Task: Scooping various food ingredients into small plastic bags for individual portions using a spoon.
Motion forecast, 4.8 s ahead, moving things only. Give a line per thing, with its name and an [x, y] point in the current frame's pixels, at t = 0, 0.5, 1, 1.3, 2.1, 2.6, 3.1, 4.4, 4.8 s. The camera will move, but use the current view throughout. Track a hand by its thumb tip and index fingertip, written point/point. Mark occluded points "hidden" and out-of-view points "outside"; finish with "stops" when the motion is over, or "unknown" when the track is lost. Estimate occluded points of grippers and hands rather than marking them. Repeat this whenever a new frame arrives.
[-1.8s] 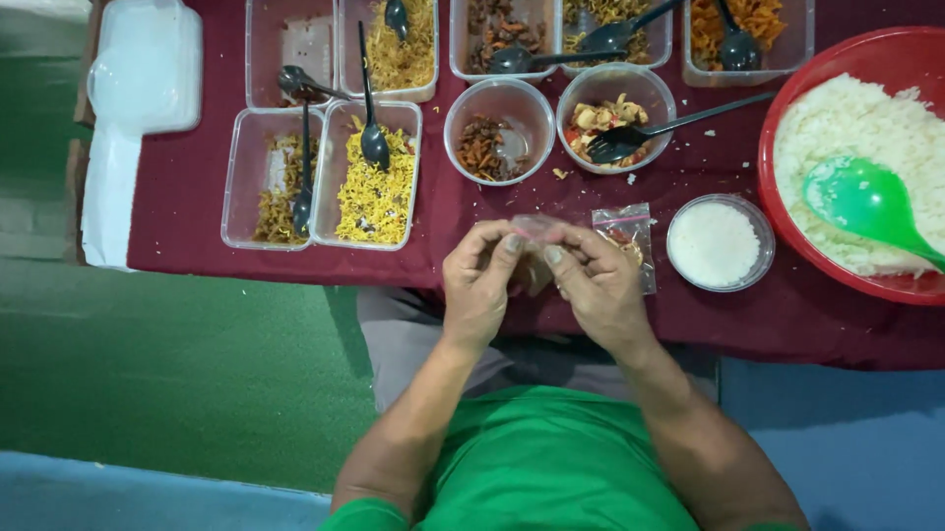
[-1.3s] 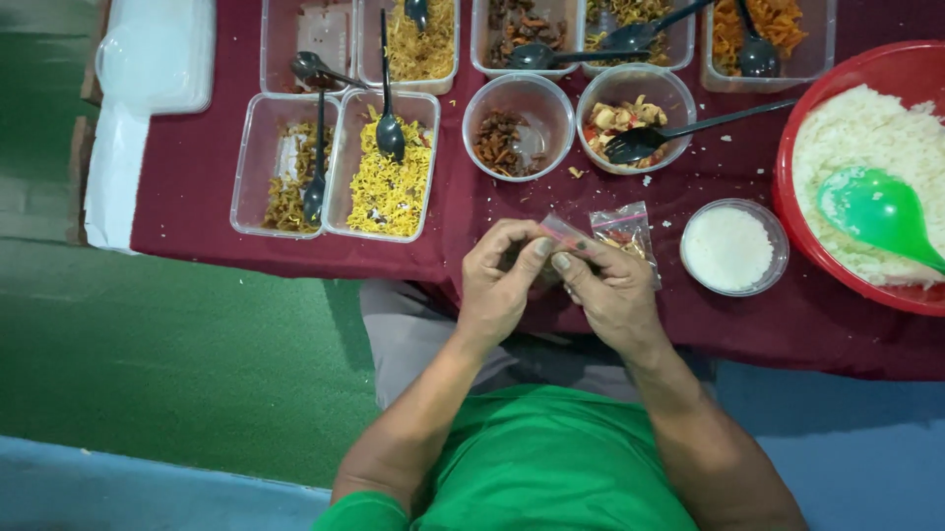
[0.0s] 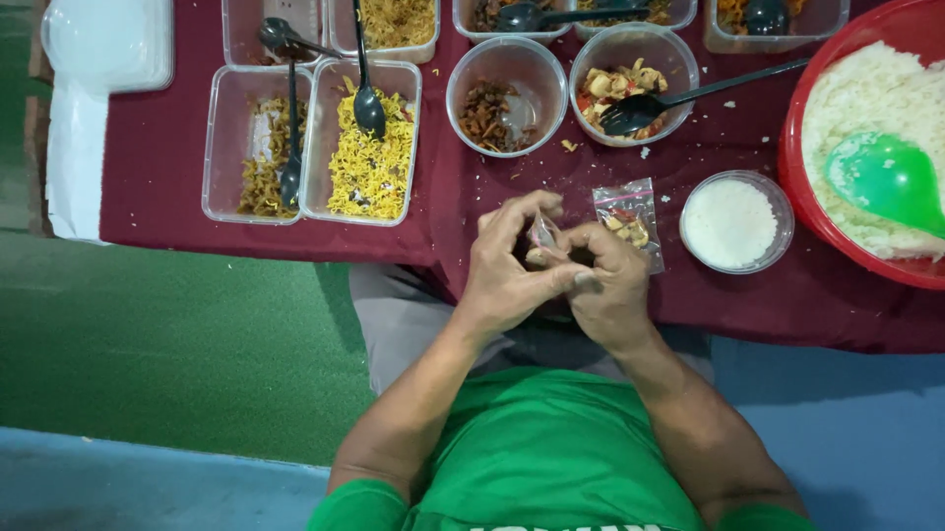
small clear zip bag: [543, 236] [554, 235] [565, 231] [555, 240] [545, 233] [534, 232] [518, 226] [544, 233] [545, 231]
left hand: [590, 272]/[555, 204] [599, 259]/[565, 200] [599, 258]/[574, 208] [602, 287]/[585, 206] [599, 275]/[573, 198] [591, 271]/[565, 208] [573, 232]/[549, 212] [566, 227]/[557, 221] [567, 230]/[554, 223]
right hand: [543, 260]/[552, 247] [566, 236]/[559, 250] [570, 237]/[566, 248] [568, 272]/[555, 254] [562, 259]/[553, 249] [549, 249]/[545, 246] [569, 245]/[575, 228] [556, 229]/[560, 212] [559, 219]/[564, 211]

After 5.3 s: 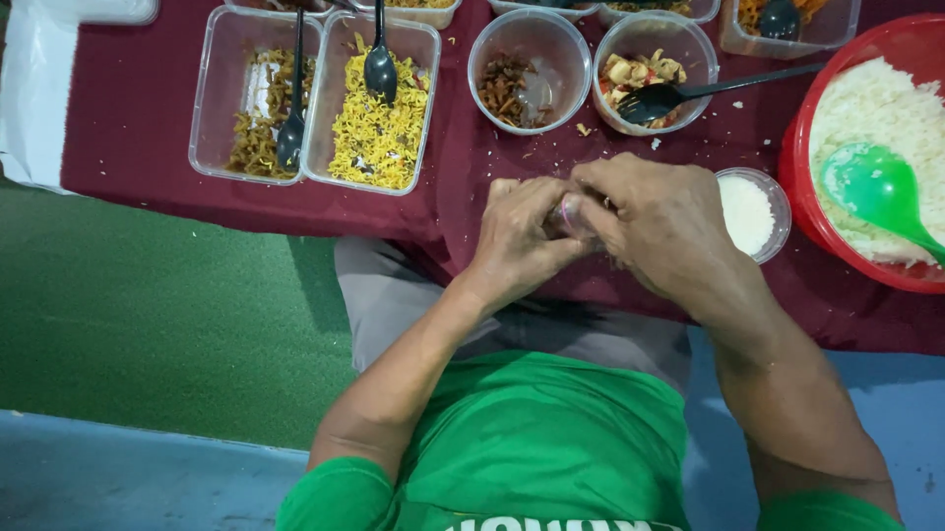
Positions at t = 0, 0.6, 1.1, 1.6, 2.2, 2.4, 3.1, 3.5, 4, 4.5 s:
small clear zip bag: [567, 215] [571, 209] [582, 201] [575, 214] [559, 218] [558, 218] [546, 227] [542, 226] [542, 225] [531, 226]
left hand: [593, 231]/[575, 210] [577, 218]/[574, 203] [552, 195]/[541, 154] [605, 265]/[564, 158] [591, 246]/[571, 202] [591, 243]/[566, 203] [581, 232]/[558, 231] [574, 227]/[560, 227] [569, 230]/[543, 240] [561, 234]/[548, 232]
right hand: [570, 202]/[567, 181] [580, 193]/[574, 177] [605, 201]/[599, 179] [596, 198]/[589, 187] [569, 209]/[572, 189] [566, 204]/[565, 189] [563, 215]/[558, 187] [565, 255]/[549, 220] [530, 266]/[543, 218] [526, 246]/[529, 227]

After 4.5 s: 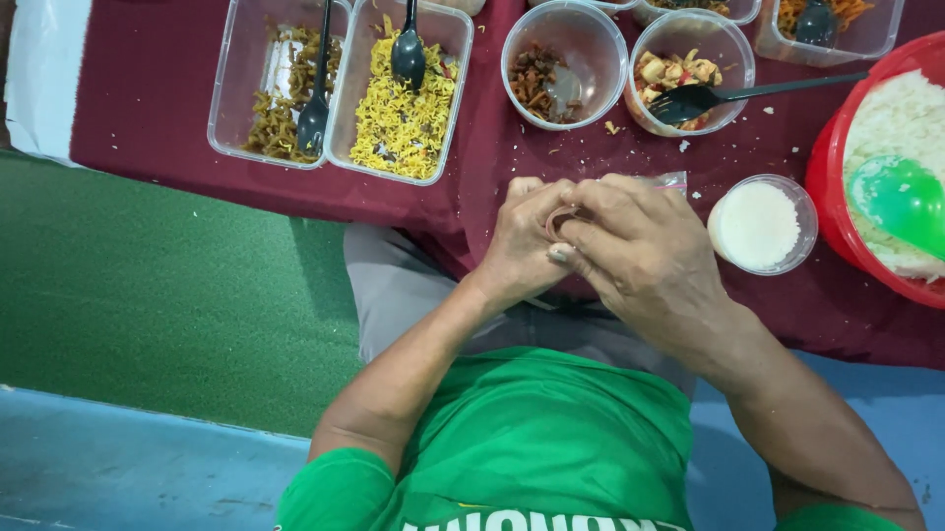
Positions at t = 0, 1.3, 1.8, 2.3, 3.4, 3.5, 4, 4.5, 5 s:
black plastic spork: [734, 94] [733, 102] [732, 103] [724, 106] [601, 76] [614, 62] [610, 69] [590, 69] [610, 46]
left hand: [587, 233]/[575, 230] [615, 233]/[584, 234] stops
right hand: [556, 243]/[560, 224] [767, 100]/[768, 63] [776, 107]/[782, 105] [762, 120]/[770, 104] [619, 64]/[626, 64] [628, 51]/[637, 54] [589, 53]/[596, 61] [586, 64]/[591, 57] [612, 25]/[627, 21]

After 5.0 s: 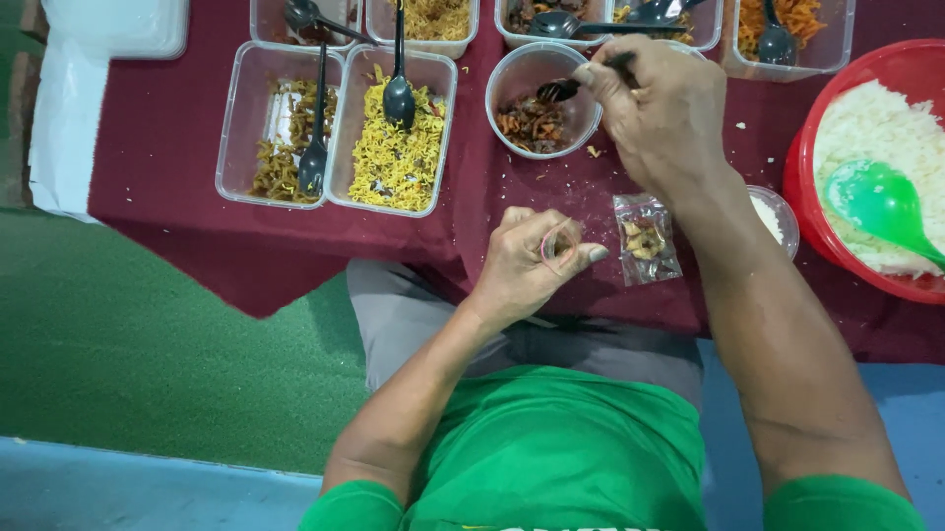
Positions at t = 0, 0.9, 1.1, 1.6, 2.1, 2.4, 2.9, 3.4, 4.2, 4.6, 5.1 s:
black plastic spork: [582, 80] [590, 73] [590, 74] [605, 72] [658, 91] [660, 157] [635, 190] [608, 241] [609, 92] [580, 100] [601, 79]
left hand: [601, 251]/[568, 256] [602, 250]/[569, 258] [602, 251]/[569, 258] [602, 250]/[571, 257] [598, 247]/[567, 255] [598, 246]/[559, 256] [602, 252]/[577, 234] [598, 248]/[571, 233] [596, 244]/[567, 246] stops
right hand: [580, 63]/[593, 58] [608, 30]/[602, 57] [609, 26]/[605, 67] [635, 21]/[635, 57] [699, 30]/[689, 66] [696, 92]/[693, 127] [651, 155]/[656, 160] [615, 232]/[622, 216] [619, 59]/[625, 68] [587, 71]/[593, 78] [613, 33]/[624, 75]

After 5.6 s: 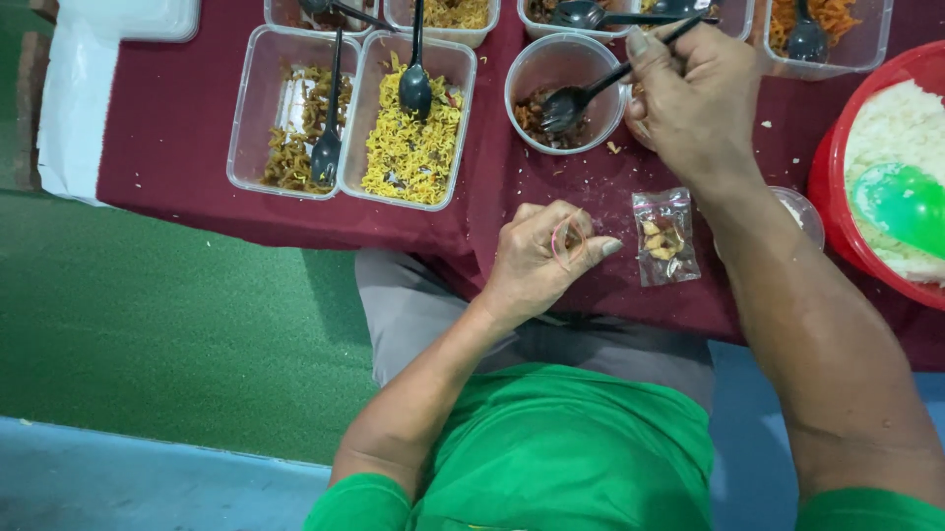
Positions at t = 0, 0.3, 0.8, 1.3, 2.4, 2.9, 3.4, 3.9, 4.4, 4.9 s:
black plastic spork: [611, 78] [605, 77] [601, 77] [610, 75] [677, 183] [645, 246] [691, 220] [616, 65] [604, 69] [594, 77]
right hand: [632, 31]/[629, 68] [632, 30]/[626, 62] [629, 33]/[618, 72] [652, 25]/[647, 69] [723, 134]/[710, 157] [666, 248]/[664, 224] [724, 207]/[717, 201] [626, 47]/[624, 60] [623, 28]/[621, 61] [619, 31]/[612, 68]

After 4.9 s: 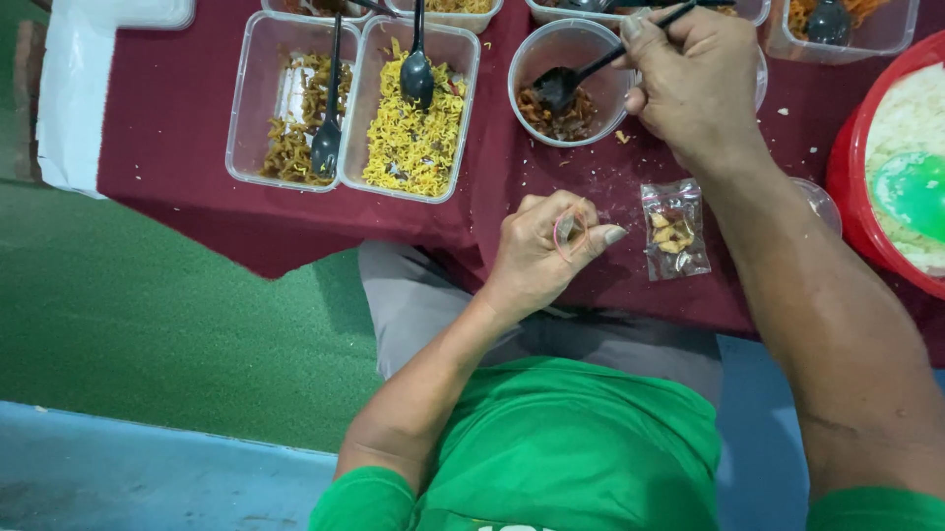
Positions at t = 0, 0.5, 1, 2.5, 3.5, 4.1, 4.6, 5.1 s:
black plastic spork: [602, 62] [613, 60] [648, 55] [643, 243] [604, 71] [617, 66] [623, 73] [620, 76]
right hand: [629, 13]/[621, 53] [645, 11]/[635, 61] [693, 6]/[676, 47] [649, 259]/[656, 229] [608, 72]/[609, 56] [632, 37]/[625, 54] [641, 36]/[634, 65] [648, 30]/[637, 75]

